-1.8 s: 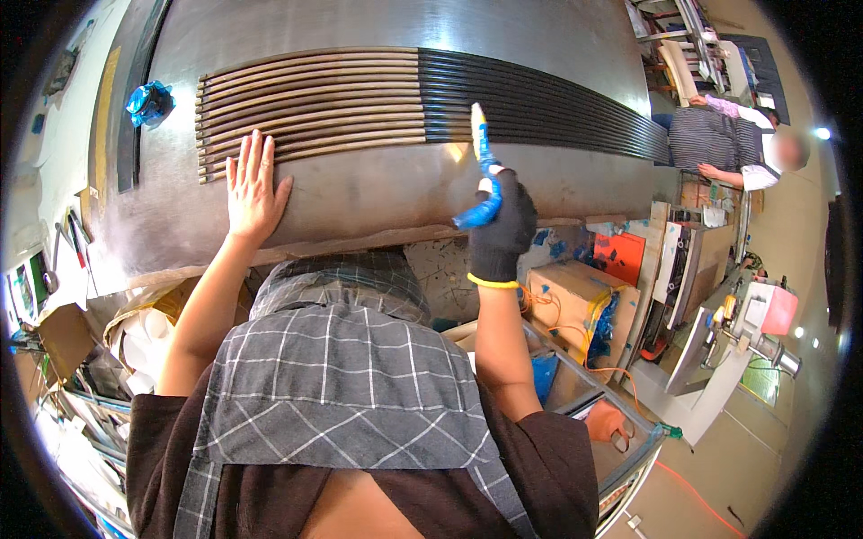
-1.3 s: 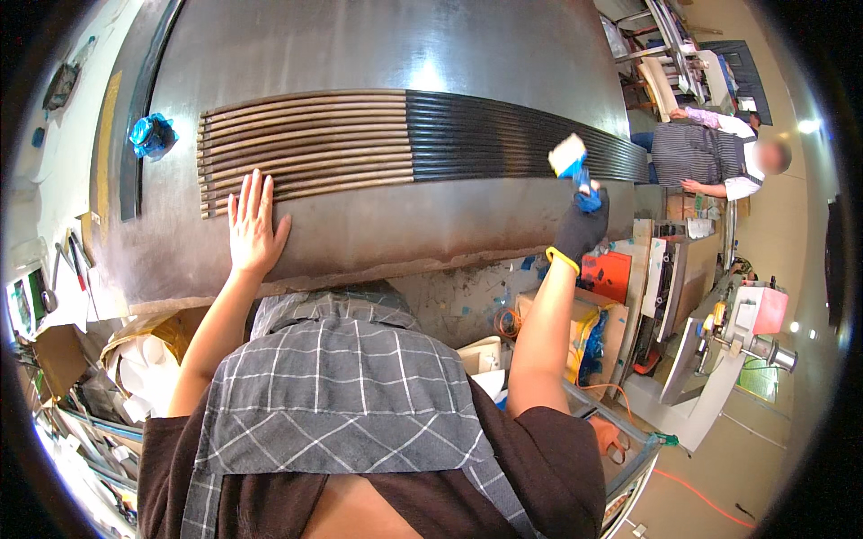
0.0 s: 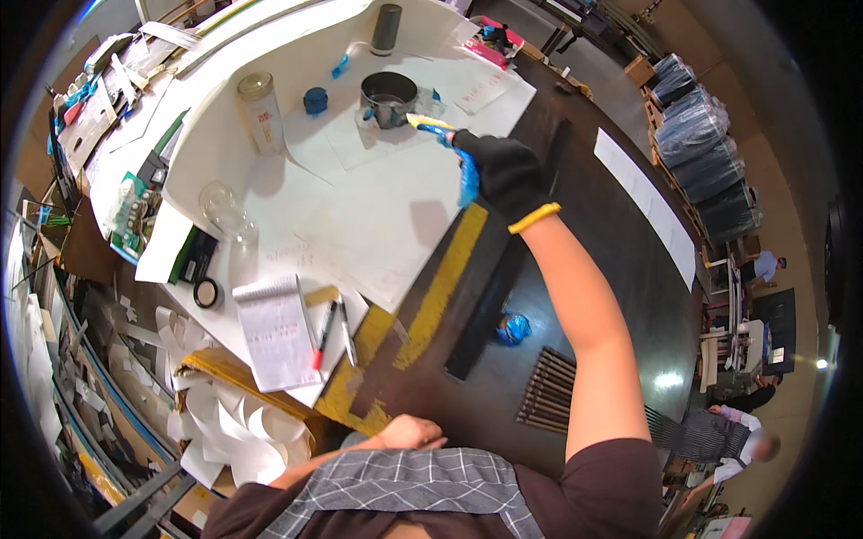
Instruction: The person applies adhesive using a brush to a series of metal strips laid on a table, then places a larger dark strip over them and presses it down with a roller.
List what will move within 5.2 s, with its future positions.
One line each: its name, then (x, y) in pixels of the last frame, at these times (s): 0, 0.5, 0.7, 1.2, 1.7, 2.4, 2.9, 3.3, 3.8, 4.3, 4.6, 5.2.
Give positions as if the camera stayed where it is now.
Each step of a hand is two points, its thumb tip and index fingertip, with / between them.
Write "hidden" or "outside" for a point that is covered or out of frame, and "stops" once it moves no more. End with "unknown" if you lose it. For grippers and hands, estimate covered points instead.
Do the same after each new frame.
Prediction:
blue-handled brush: (445, 137) (405, 105) (412, 100) (412, 100) (412, 100) hidden hidden hidden hidden hidden hidden hidden
left hand: (445, 443)/(428, 440) (440, 426)/(426, 424) (440, 432)/(426, 431) (583, 502)/(589, 502) outside (714, 510)/(726, 501) (745, 430)/(749, 429) (744, 472)/(741, 472) (749, 452)/(756, 448) (705, 384)/(699, 379) (701, 359)/(701, 360) (698, 311)/(697, 312)
right hand: (464, 153)/(456, 141) (431, 149)/(424, 112) (476, 270)/(478, 249) (505, 487)/(504, 487) outside outside (604, 514)/(600, 515) (671, 478)/(669, 478) (668, 474)/(664, 475) (700, 450)/(698, 450) (719, 419)/(718, 420) (703, 373)/(701, 373)

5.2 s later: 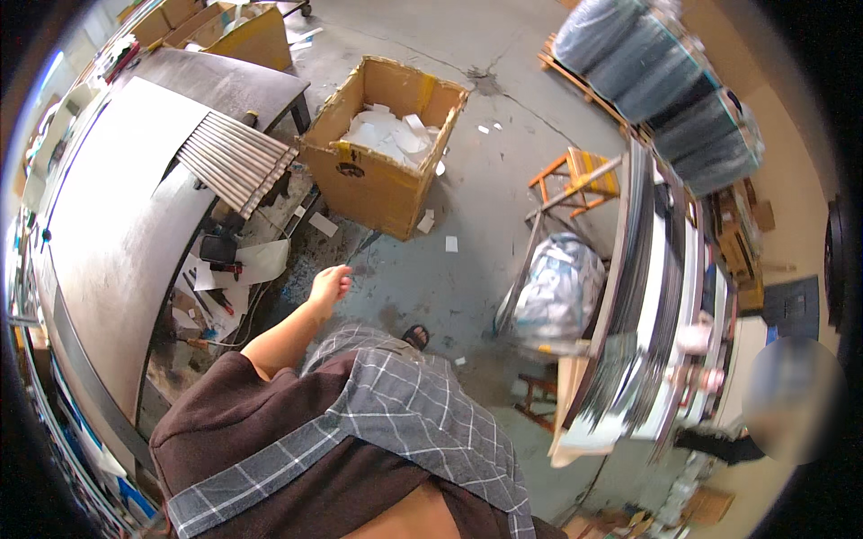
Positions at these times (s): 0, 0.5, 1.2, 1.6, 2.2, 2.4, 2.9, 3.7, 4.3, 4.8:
metal rod with attached dark sheet: hidden hidden hidden hidden hidden hidden (253, 180) (224, 107) (201, 81) (227, 76)
white backing paper strip: hidden hidden hidden hidden hidden hidden (178, 160) (195, 120) (186, 99) (192, 84)
left hand: (342, 270)/(347, 273) (361, 203)/(366, 207) (413, 82)/(417, 84) (354, 110)/(358, 109) (313, 170)/(309, 177) (312, 182)/(313, 193) (305, 202)/(312, 206) (350, 177)/(349, 172) (302, 106)/(301, 108) (273, 89)/(273, 90)
right hand: (488, 443)/(491, 440) (558, 212)/(562, 217) (548, 78)/(551, 79) (440, 32)/(440, 31) (288, 34)/(281, 33) (197, 68)/(180, 67) (228, 115)/(194, 126) (190, 87)/(204, 88) (161, 82)/(151, 80) (187, 74)/(168, 76)

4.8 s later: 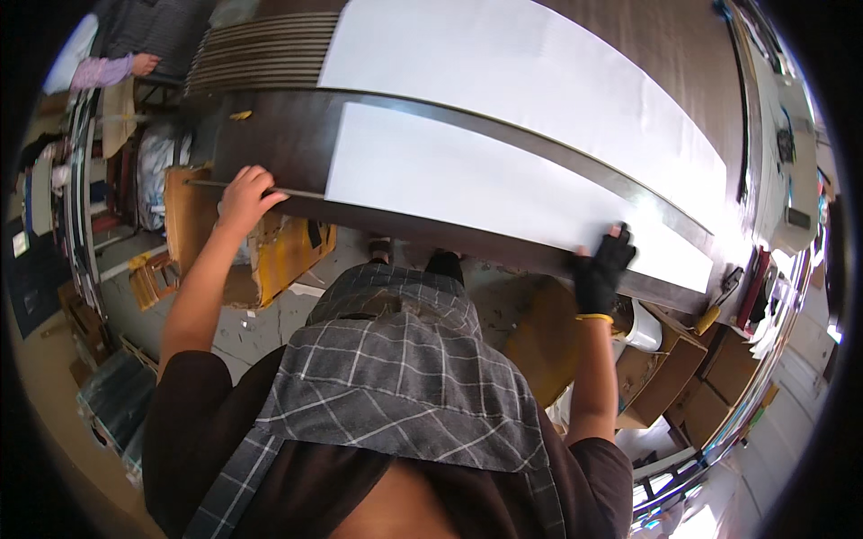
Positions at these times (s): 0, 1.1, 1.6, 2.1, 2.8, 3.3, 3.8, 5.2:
metal rod with attached dark sheet: (405, 214) (335, 192) (331, 191) (449, 175) (646, 247) (625, 235) (530, 192) (516, 188)
white backing paper strip: (499, 186) (472, 190) (475, 184) (618, 237) (727, 302) (643, 385) (620, 372) (620, 372)
yellow-handled heating iron: (720, 299) (720, 299) (720, 299) (720, 299) (720, 299) (720, 299) (713, 313) (703, 315)
left hand: (282, 196)/(267, 187) (299, 190)/(278, 184) (295, 190)/(274, 184) (298, 189)/(279, 183) (625, 290)/(624, 266) (582, 271)/(594, 251) (281, 206)/(270, 184) (243, 185)/(237, 178)
right hand: (581, 248)/(618, 226) (354, 189)/(366, 186) (353, 189)/(364, 185) (657, 310)/(657, 315) (688, 329)/(693, 333) (618, 376)/(618, 386) (684, 311)/(687, 312) (684, 319)/(680, 315)

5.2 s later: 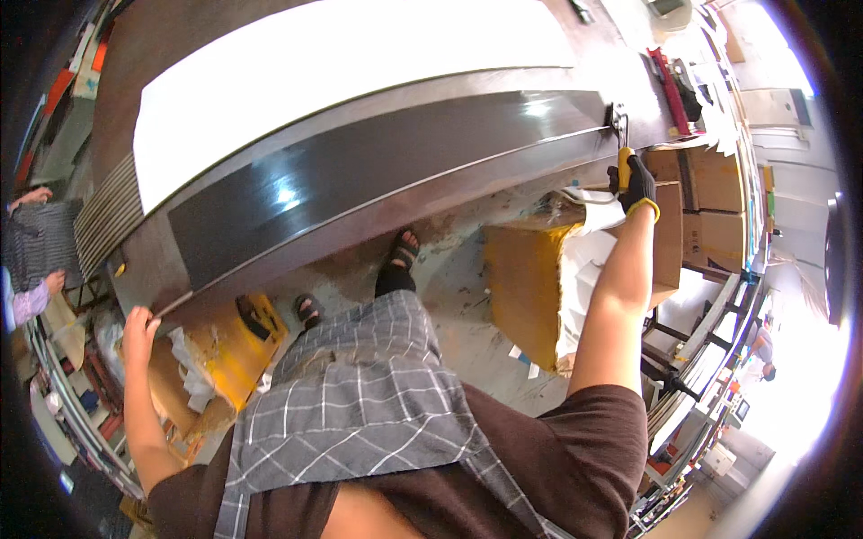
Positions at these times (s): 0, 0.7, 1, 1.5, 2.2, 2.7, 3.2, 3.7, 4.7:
metal rod with attached dark sheet: (364, 172) (356, 176) (354, 171) (349, 176) (360, 172) (383, 165) (381, 171) (302, 196) (153, 46)
yellow-handled heating iron: (622, 140) (500, 173) (552, 160) (410, 196) (212, 305) (624, 137) (633, 126) stops
left hand: (155, 323)/(147, 321) (159, 329)/(148, 324) (159, 328)/(147, 323) (162, 331)/(147, 326) (162, 315)/(147, 308) (153, 331)/(141, 321) (151, 329)/(142, 328) (165, 317)/(155, 318) (49, 181)/(45, 187)
right hand: (610, 161)/(604, 160) (508, 218)/(509, 218) (567, 199)/(562, 198) (439, 248)/(443, 236) (260, 327)/(267, 307) (622, 154)/(618, 159) (559, 125)/(583, 106) (207, 314)/(199, 253) outside

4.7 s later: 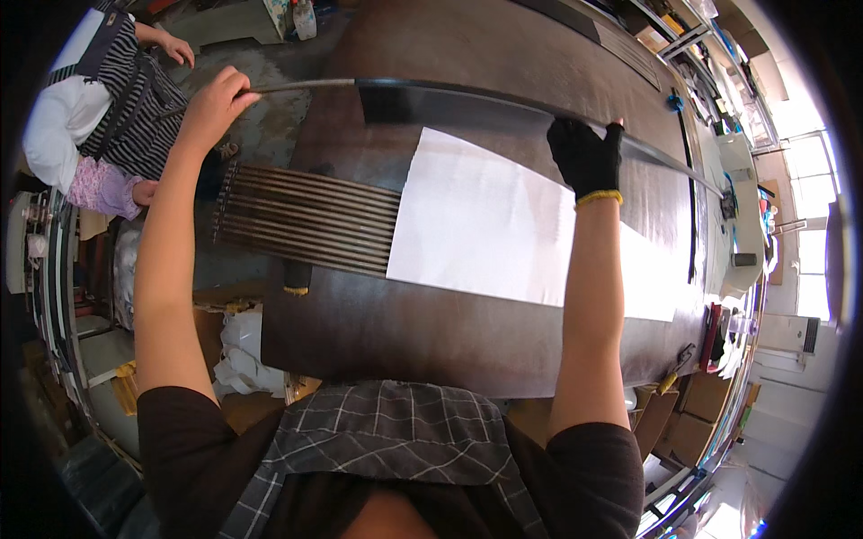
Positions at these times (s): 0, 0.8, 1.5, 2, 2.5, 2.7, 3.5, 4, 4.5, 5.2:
metal rod with attached dark sheet: (479, 110) (500, 100) (500, 100) hidden hidden hidden hidden hidden hidden hidden
metal rod with attached dark sheet: hidden hidden (415, 266) (410, 319) (462, 341) (470, 351) (377, 319) (379, 313) (482, 299) (527, 312)
white backing paper strip: hidden hidden (522, 287) (501, 327) (541, 342) (552, 345) (523, 353) (523, 355) (645, 382) (686, 384)
left hand: (259, 98)/(245, 96) (204, 214)/(198, 211) (189, 244)/(200, 252) (211, 298)/(218, 306) (280, 337)/(274, 329) (267, 331)/(263, 322) (336, 352)/(321, 347) (335, 351)/(320, 345) (332, 351)/(318, 349) (630, 393)/(621, 383)
right hand: (611, 133)/(570, 121) (531, 243)/(556, 222) (517, 312)/(491, 295) (492, 362)/(484, 365) (602, 354)/(627, 348) (645, 353)/(660, 354) (391, 381)/(402, 363) (399, 361)/(404, 353) (666, 396)/(672, 398) (657, 405)/(658, 406)

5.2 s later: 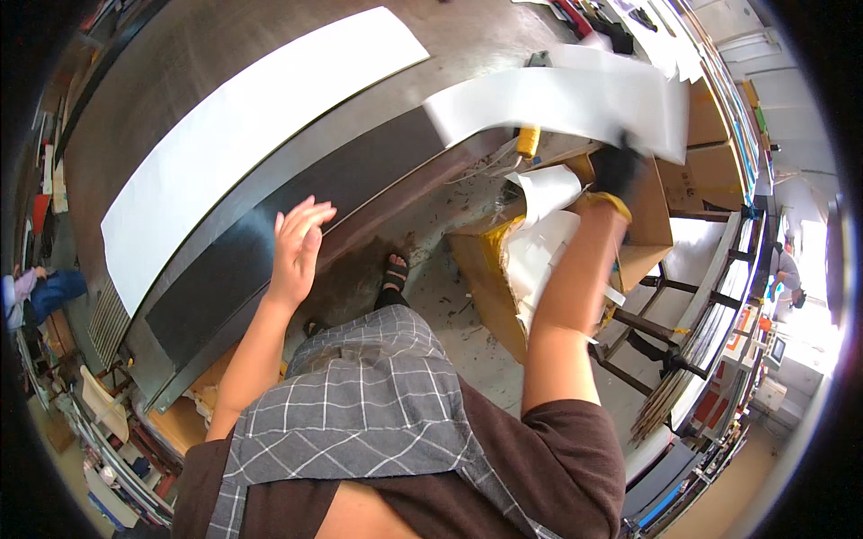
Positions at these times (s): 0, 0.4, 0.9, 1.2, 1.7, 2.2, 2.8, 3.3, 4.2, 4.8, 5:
yellow-handled heating iron: (530, 132) (530, 132) (541, 95) (384, 224) (179, 407) (493, 144) (184, 386) (514, 135) (506, 142) (189, 386) (304, 269)
metal rod with attached dark sheet: (290, 216) (290, 216) (290, 216) (274, 235) (294, 223) (305, 225) (304, 215) (301, 220) (307, 222) (299, 218) (292, 227)
white backing paper strip: (566, 101) (595, 265) (536, 288) stops
left hand: (314, 231)/(331, 218) (354, 254)/(355, 247) (214, 366)/(204, 360) (167, 391)/(156, 387) (172, 386)/(165, 388) (169, 390)/(162, 390) (171, 385)/(161, 385) (172, 395)/(161, 394) (171, 390)/(159, 388) (174, 388)/(160, 386) (176, 397)/(163, 396)
right hand: (571, 163)/(579, 162) (570, 279)/(583, 286) (522, 127)/(533, 133) (427, 236)/(436, 229) (221, 411)/(216, 388) (513, 175)/(523, 171) (214, 397)/(211, 374) (546, 134)/(537, 147) (528, 155)/(534, 161) (228, 392)/(226, 368) (354, 293)/(371, 268)

